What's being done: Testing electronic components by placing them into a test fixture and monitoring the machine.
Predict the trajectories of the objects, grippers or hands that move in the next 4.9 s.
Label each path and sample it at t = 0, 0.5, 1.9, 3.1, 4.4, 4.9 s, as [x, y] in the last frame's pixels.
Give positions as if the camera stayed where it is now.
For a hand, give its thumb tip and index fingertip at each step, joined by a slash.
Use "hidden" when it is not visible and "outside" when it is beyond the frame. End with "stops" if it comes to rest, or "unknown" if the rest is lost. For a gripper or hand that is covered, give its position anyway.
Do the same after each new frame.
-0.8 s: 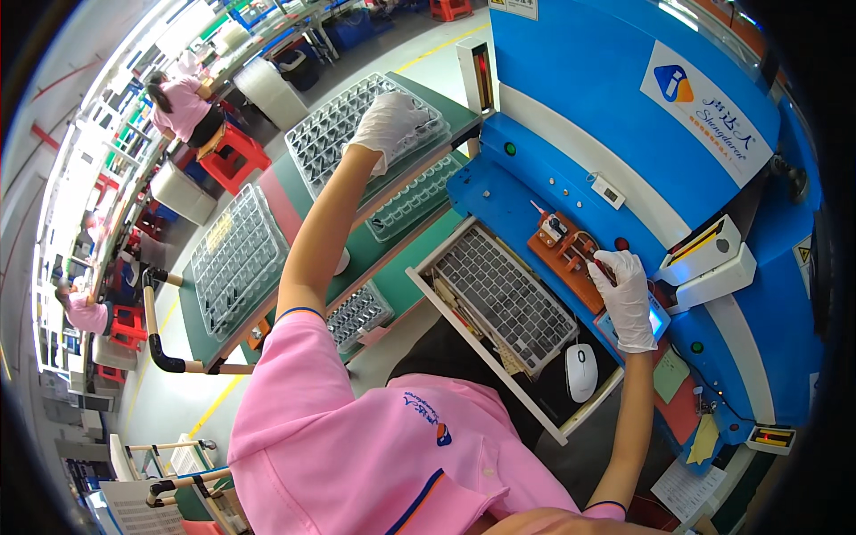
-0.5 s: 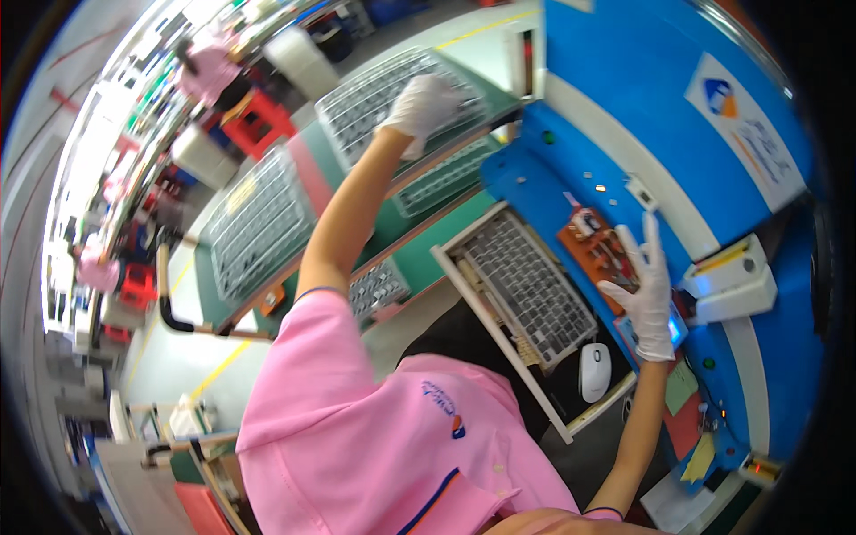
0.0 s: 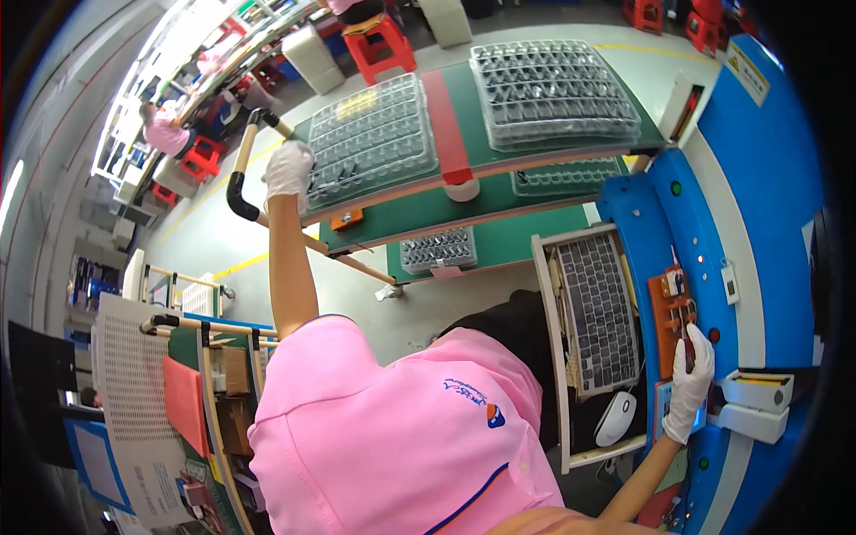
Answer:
small black electronic component: hidden [289, 138] [677, 282] stops
small black electronic component: [673, 282] [673, 282] [698, 369] hidden hidden hidden
left hand: [307, 152]/[305, 153] [304, 162]/[298, 167] [673, 282]/[680, 276] unknown
right hand: [685, 345]/[691, 329] [698, 339]/[697, 351] [690, 375]/[704, 366] unknown

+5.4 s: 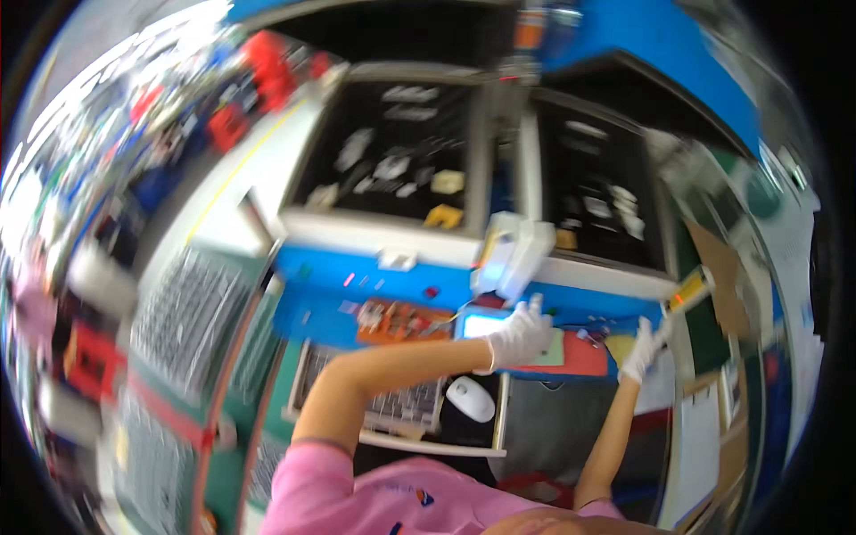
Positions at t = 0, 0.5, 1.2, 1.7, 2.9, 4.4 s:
left hand: [532, 345]/[533, 336] [200, 324]/[192, 323] [188, 378]/[177, 389] [190, 377]/[182, 386] [183, 374]/[181, 383] [129, 499]/[122, 494]
right hand: [647, 318]/[669, 307] [452, 317]/[441, 288] [436, 318]/[434, 271] [437, 317]/[436, 269] [432, 319]/[425, 276] [381, 311]/[360, 301]

